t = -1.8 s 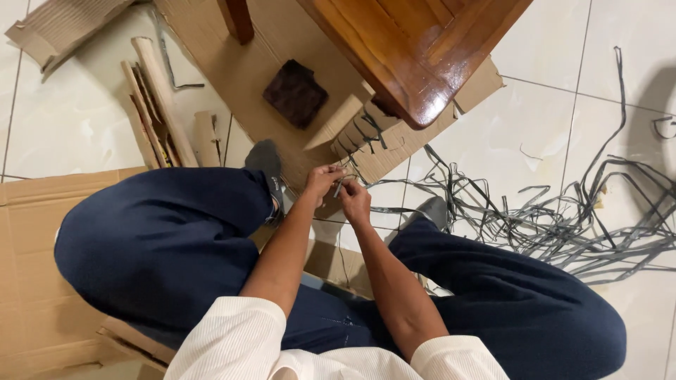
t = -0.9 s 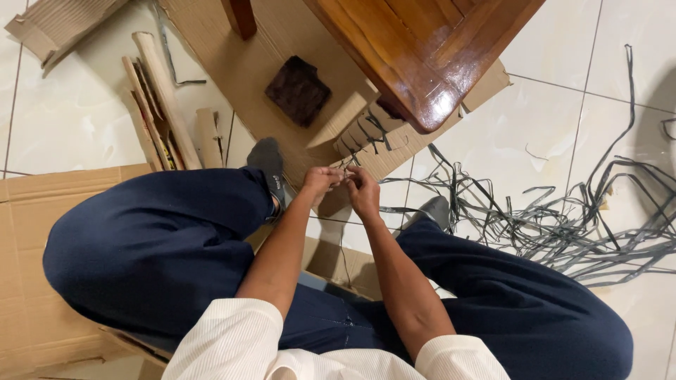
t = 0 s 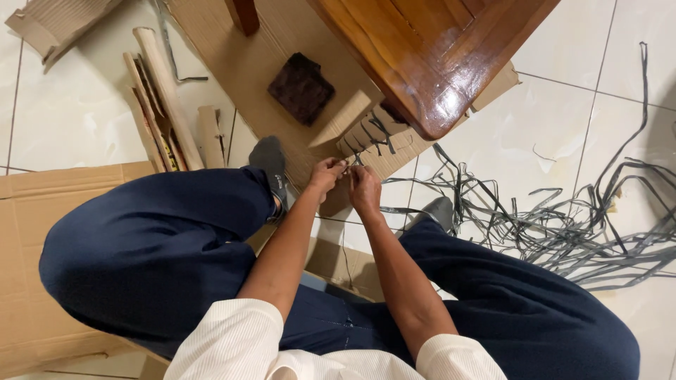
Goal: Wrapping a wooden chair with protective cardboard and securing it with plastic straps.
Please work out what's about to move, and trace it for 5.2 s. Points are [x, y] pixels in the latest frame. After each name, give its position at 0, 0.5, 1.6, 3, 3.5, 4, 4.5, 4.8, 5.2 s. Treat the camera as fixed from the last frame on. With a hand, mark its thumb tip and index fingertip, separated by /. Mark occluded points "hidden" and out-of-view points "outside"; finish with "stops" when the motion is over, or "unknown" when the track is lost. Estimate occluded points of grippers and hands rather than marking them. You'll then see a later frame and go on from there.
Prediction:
left hand: [343, 163]/[344, 165] [342, 165]/[345, 165] [326, 159]/[323, 159] [345, 162]/[339, 163] [345, 157]/[343, 160] [345, 160]/[345, 162] [344, 164]/[346, 158] [342, 157]/[342, 154] [336, 149]/[336, 145]
right hand: [351, 171]/[352, 168] [349, 168]/[351, 164] [367, 159]/[372, 159] [352, 168]/[350, 161] [352, 164]/[356, 162] [352, 164]/[356, 159] [351, 166]/[351, 161] [357, 164]/[359, 163] [365, 163]/[368, 166]

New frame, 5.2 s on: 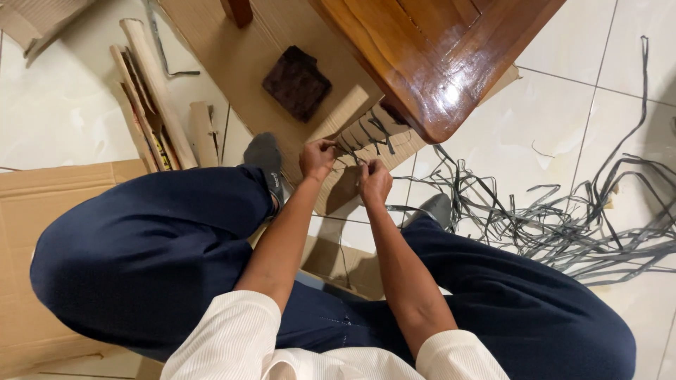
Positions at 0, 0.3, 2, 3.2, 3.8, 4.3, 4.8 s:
wooden chair: [433, 49] [433, 49] [405, 14] outside [464, 1] outside outside
short black plastic strap: [350, 155] [350, 156] [252, 111] stops
left hand: [334, 147]/[334, 143] [331, 148]/[330, 144] [348, 0]/outside outside unknown
right hand: [363, 162]/[366, 165] [362, 164]/[366, 168] outside outside [631, 66]/[672, 61] [534, 132]/[540, 114] [353, 165]/[357, 167]

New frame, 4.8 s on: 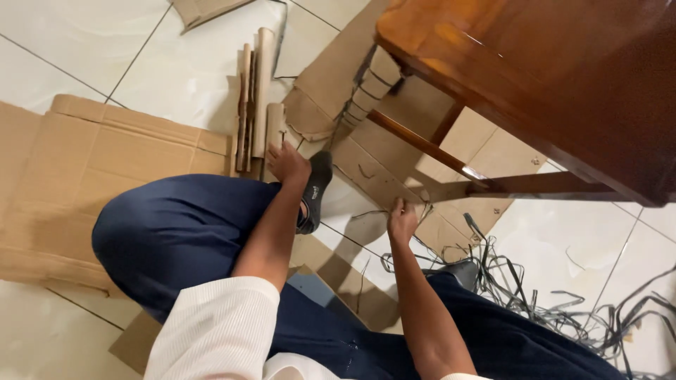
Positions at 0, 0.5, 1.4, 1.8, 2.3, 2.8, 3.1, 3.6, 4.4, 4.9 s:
rolled cardboard piece: [275, 129] [300, 134] [310, 105] [299, 109] [282, 116] stops
long rolled cardboard piece: [263, 92] [263, 92] [276, 62] [295, 79] [260, 87] stops
narrow folded cardboard strip: [244, 108] [244, 108] [244, 108] [244, 108] [238, 99] [244, 100] [219, 51] [335, 88] [414, 203] [440, 199]
left hand: [298, 156]/[286, 143] [300, 159]/[284, 149] [278, 62]/[275, 62] [276, 84]/[281, 88] [261, 137]/[244, 141] [257, 145]/[244, 148] [257, 122]/[240, 119] [352, 148]/[355, 151] [367, 245]/[362, 238] [382, 195]/[381, 183]
right hand: [399, 198]/[401, 201] [393, 201]/[393, 200] [370, 166]/[380, 149] [336, 183]/[341, 176] [312, 185]/[313, 174] [321, 187]/[322, 180] [323, 188]/[323, 181] [350, 176]/[347, 175] [461, 176]/[428, 175] [482, 205]/[489, 205]

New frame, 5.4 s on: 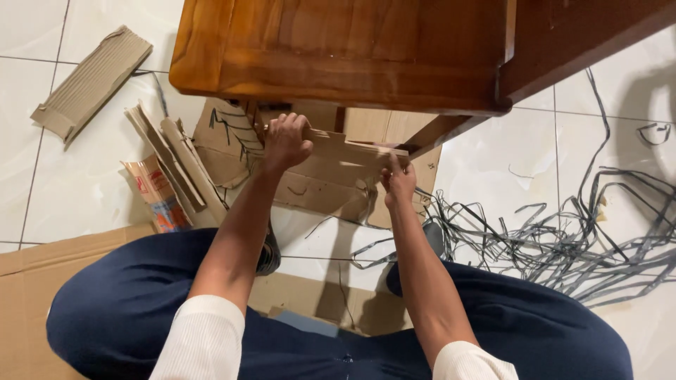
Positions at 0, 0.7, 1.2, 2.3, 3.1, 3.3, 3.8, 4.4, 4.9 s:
narrow folded cardboard strip: [343, 153] [336, 138] [330, 143] [345, 146] stops
bunch of black plastic straps: [549, 243] [549, 243] [549, 243] [549, 243] [572, 258] [565, 252] [565, 245] [564, 244] [560, 250]
left hand: [303, 142]/[305, 130] [316, 147]/[316, 130] [317, 152]/[310, 144] [349, 213]/[353, 184] [393, 237]/[404, 215] [397, 243]/[406, 218] [398, 242]/[409, 218] [398, 243]/[410, 219] [401, 242]/[407, 226]
right hand: [392, 154]/[395, 156] [386, 150]/[398, 153] [360, 153]/[369, 145] [379, 213]/[386, 193] [466, 225]/[474, 220] [489, 221]/[502, 219] [522, 219]/[526, 214] [470, 180]/[471, 173] [459, 205]/[462, 203]

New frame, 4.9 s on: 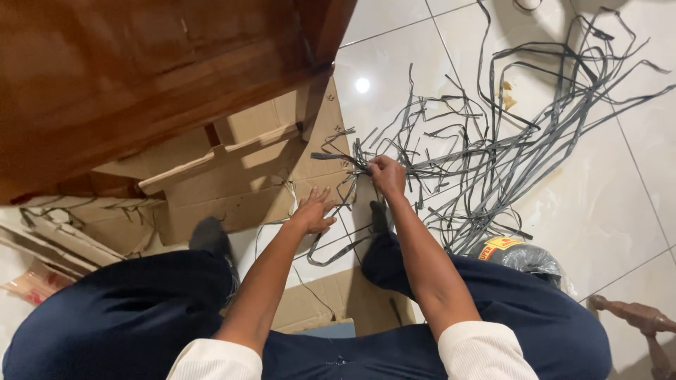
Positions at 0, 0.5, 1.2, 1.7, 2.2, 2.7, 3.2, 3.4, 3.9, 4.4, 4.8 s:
thin black plastic strap: hidden [362, 162] [308, 185] [299, 175] [303, 170] [296, 154] [289, 155] [288, 154] [292, 155] [287, 142] [280, 145]
left hand: [334, 222]/[335, 203] [322, 203]/[322, 193] [305, 187]/[303, 190] [294, 176]/[298, 181] [278, 154]/[276, 150] [285, 150]/[275, 139] [280, 143]/[277, 143] [283, 141]/[276, 137] [286, 140]/[268, 132] [290, 144]/[285, 141] [291, 149]/[286, 141]
right hand: [370, 164]/[373, 160] [368, 164]/[370, 159] [289, 228]/[285, 223] [308, 167]/[300, 164] [310, 176]/[309, 174] [303, 156]/[302, 155] [296, 149]/[294, 153] [294, 147]/[294, 156] [297, 157]/[300, 170] [293, 128]/[294, 136] [282, 127]/[282, 123]

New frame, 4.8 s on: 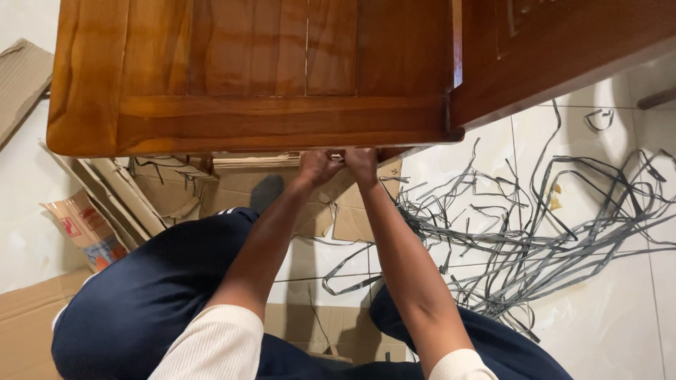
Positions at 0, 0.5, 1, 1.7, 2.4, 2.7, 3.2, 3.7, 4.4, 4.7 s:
thin black plastic strap: [340, 156] [347, 157] [348, 169] [349, 167] [353, 169] stops
right hand: [348, 141]/[349, 136] [357, 146]/[345, 152] [346, 173]/[345, 176] [350, 177]/[345, 172] [355, 179]/[357, 179] [351, 176]/[355, 175] [352, 171]/[357, 172] [358, 167]/[358, 169] stops

